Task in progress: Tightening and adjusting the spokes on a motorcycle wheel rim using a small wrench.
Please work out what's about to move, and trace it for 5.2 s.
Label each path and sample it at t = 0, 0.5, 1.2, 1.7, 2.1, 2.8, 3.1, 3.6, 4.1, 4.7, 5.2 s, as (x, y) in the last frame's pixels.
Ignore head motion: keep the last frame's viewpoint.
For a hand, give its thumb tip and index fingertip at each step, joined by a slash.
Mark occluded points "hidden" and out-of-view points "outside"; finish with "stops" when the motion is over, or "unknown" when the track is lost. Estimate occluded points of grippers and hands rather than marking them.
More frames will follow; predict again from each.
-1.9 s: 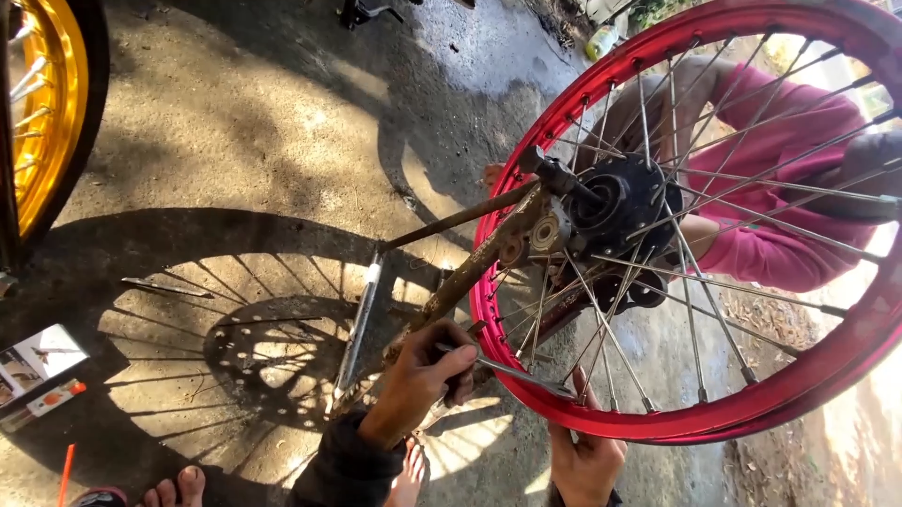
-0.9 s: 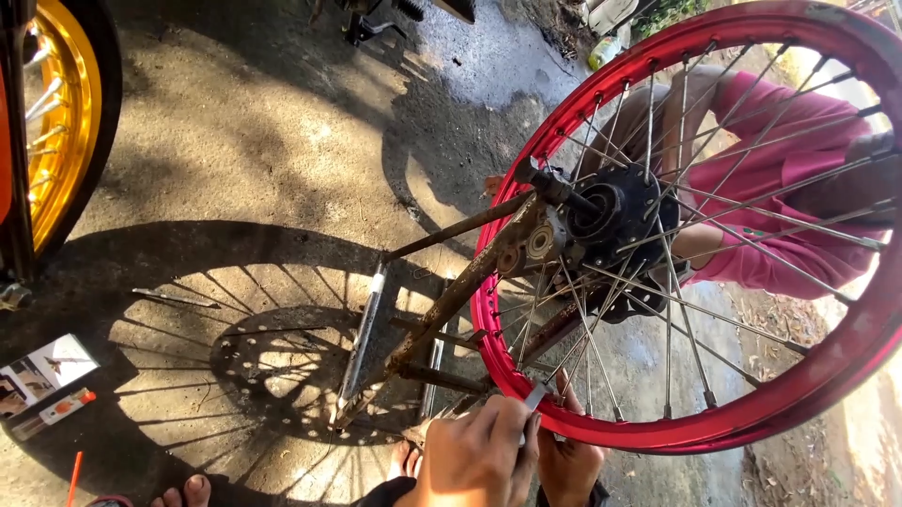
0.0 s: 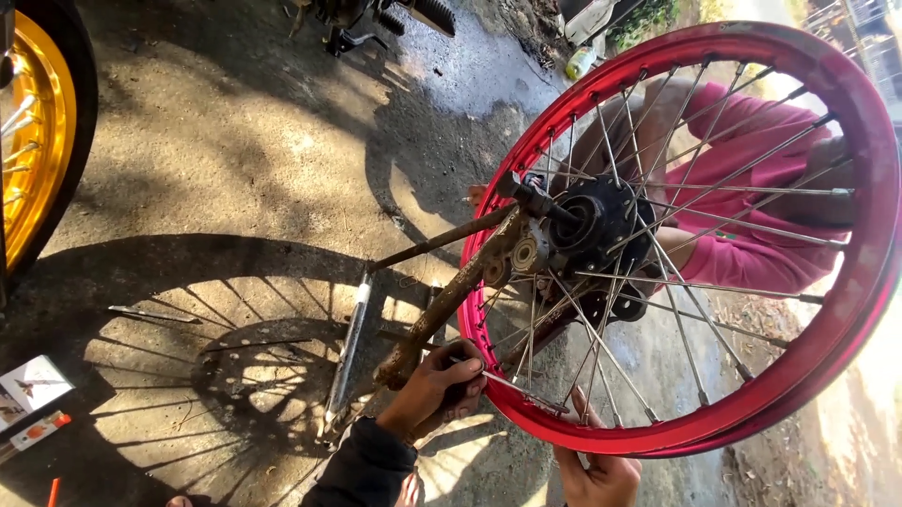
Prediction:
small metal spoke wrench: (505, 383) (506, 372) (522, 418) (460, 377) (467, 381) (468, 382) (486, 394) (502, 389) (473, 380) (490, 385) (488, 382)
left hand: (478, 363)/(476, 366) (484, 365)/(480, 371) (526, 424)/(515, 416) (431, 374)/(431, 378) (442, 378)/(439, 381) (449, 377)/(445, 380) (481, 404)/(474, 397) (497, 385)/(492, 380) (445, 370)/(444, 372) (463, 371)/(460, 373) (463, 368)/(463, 369)
right hand: (554, 438)/(575, 406) (561, 428)/(581, 400) (548, 433)/(562, 409) (542, 432)/(581, 379) (541, 430)/(580, 373) (520, 416)/(538, 382) (522, 416)/(527, 392) (528, 419)/(541, 386) (527, 425)/(553, 384) (547, 432)/(561, 393) (540, 433)/(553, 395)

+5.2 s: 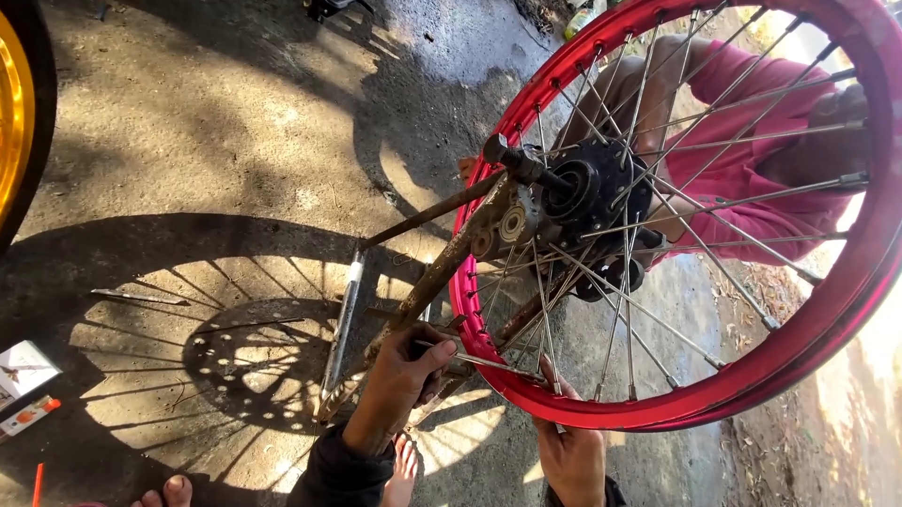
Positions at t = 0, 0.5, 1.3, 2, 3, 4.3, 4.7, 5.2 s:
small metal spoke wrench: (476, 359) (441, 343) (488, 361) (501, 398) (500, 357) (463, 337) (473, 362) (476, 367)
left hand: (450, 346)/(451, 348) (411, 336)/(412, 339) (461, 343)/(461, 348) (499, 402)/(493, 394) (471, 340)/(469, 344) (425, 333)/(428, 338) (436, 349)/(440, 352) (444, 358)/(449, 359)
right hand: (531, 406)/(543, 367) (536, 403)/(550, 383) (534, 406)/(553, 366) (525, 396)/(539, 357) (547, 405)/(568, 378) (538, 406)/(564, 377) (534, 403)/(552, 366) (535, 401)/(551, 372)

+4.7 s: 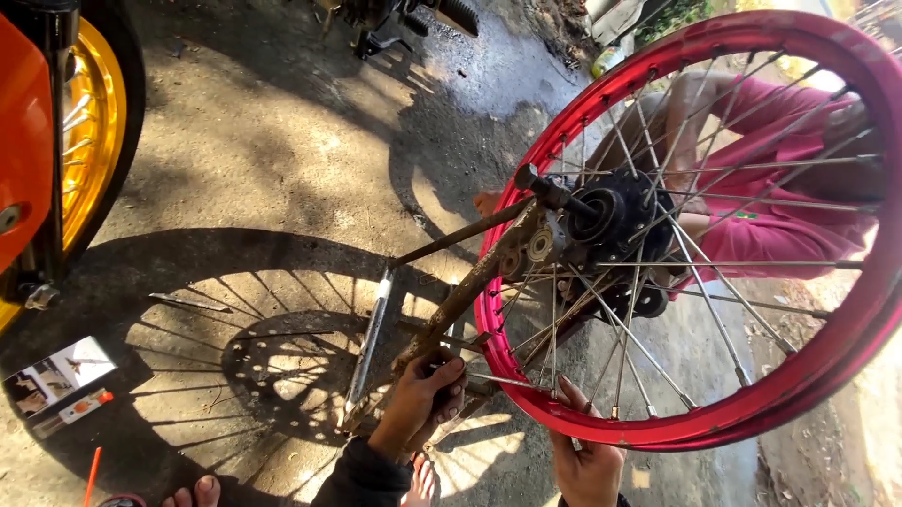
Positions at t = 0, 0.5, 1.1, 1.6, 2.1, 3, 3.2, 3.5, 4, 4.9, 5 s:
red spoked wheel rim: (636, 225) (625, 221) (621, 229) (619, 217) (621, 219) (626, 226) (622, 229) (621, 222) (626, 214) (616, 220) (611, 219)
small metal spoke wrench: (490, 377) (494, 382) (490, 385) (474, 360) (476, 361) (530, 389) (542, 398) (529, 399) (481, 366) (492, 381) (497, 385)
left hand: (456, 362)/(460, 366) (463, 371)/(468, 373) (466, 374)/(467, 375) (465, 364)/(464, 363) (455, 349)/(454, 354) (532, 398)/(522, 380) (558, 405)/(551, 392) (529, 401)/(529, 368) (448, 354)/(449, 356) (477, 382)/(474, 381) (481, 392)/(477, 389)
right hand: (548, 422)/(567, 387) (549, 420)/(566, 393) (543, 420)/(549, 395) (542, 415)/(557, 377) (539, 414)/(563, 379) (535, 416)/(550, 382) (527, 421)/(537, 395) (538, 415)/(554, 386) (540, 413)/(561, 379) (537, 411)/(552, 377) (536, 412)/(545, 383)

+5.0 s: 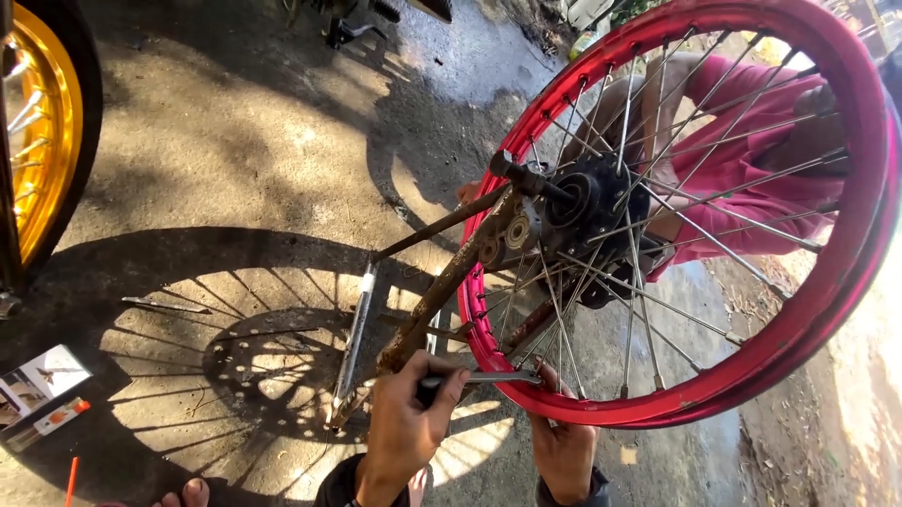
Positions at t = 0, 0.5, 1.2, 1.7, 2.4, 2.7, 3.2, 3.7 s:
red spoked wheel rim: (609, 206) (608, 228) (662, 218) (691, 243) (678, 226) (693, 235) (682, 221) (686, 225)
small metal spoke wrench: (482, 377) (348, 417) (414, 383) (436, 374) (425, 395) (415, 394) (419, 398) (423, 397)
left hand: (465, 384)/(461, 381) (338, 395)/(343, 398) (370, 404)/(377, 417) (401, 385)/(395, 375) (451, 387)/(443, 380) (452, 386)/(446, 371) (459, 389)/(453, 371) (461, 390)/(453, 372)
right hand: (527, 406)/(537, 376) (644, 438)/(653, 383) (552, 392)/(563, 370) (644, 405)/(643, 373) (567, 382)/(594, 355) (653, 421)/(661, 386) (554, 384)/(580, 358) (568, 384)/(592, 360)

